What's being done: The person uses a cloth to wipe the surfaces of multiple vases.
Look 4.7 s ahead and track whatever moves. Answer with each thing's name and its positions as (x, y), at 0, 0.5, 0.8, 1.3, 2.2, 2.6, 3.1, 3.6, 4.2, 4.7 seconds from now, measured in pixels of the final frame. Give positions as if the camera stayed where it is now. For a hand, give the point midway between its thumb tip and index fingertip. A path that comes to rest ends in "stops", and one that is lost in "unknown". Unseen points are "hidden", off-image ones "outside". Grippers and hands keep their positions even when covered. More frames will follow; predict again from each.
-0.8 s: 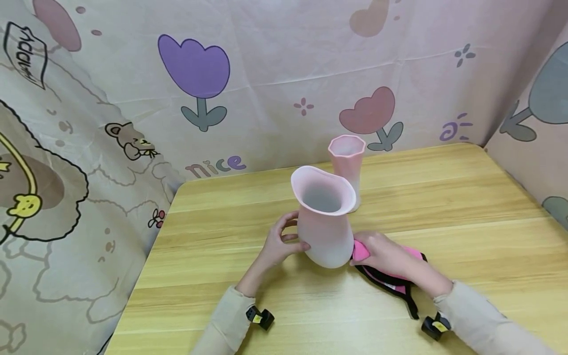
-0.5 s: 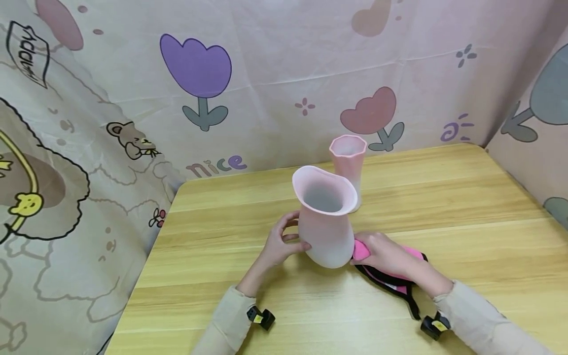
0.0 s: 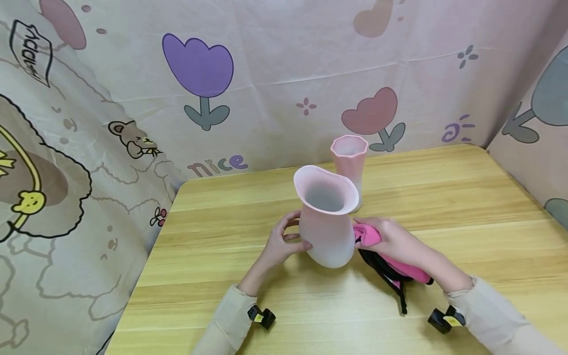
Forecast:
pink cloth with black trim: (389, 256) (377, 231) (376, 223) (381, 209) (375, 212) (370, 225) (369, 235) (372, 247) (379, 255) (385, 269)
right hand: (348, 236) (346, 211) (351, 198) (366, 188) (361, 193) (350, 201) (350, 209) (353, 218) (352, 228) (346, 246)

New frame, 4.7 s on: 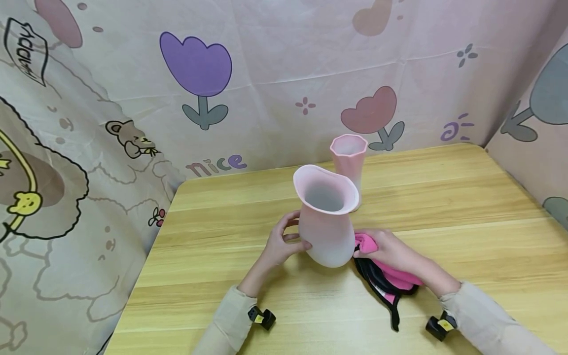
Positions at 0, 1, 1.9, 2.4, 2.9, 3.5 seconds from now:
pink cloth with black trim: (385, 268) (381, 244) (375, 214) (398, 223) (441, 239) (445, 243)
left hand: (302, 228) (302, 229) (302, 228) (301, 229) (288, 225) (271, 226)
right hand: (345, 246) (348, 223) (360, 194) (383, 199) (417, 202) (425, 212)

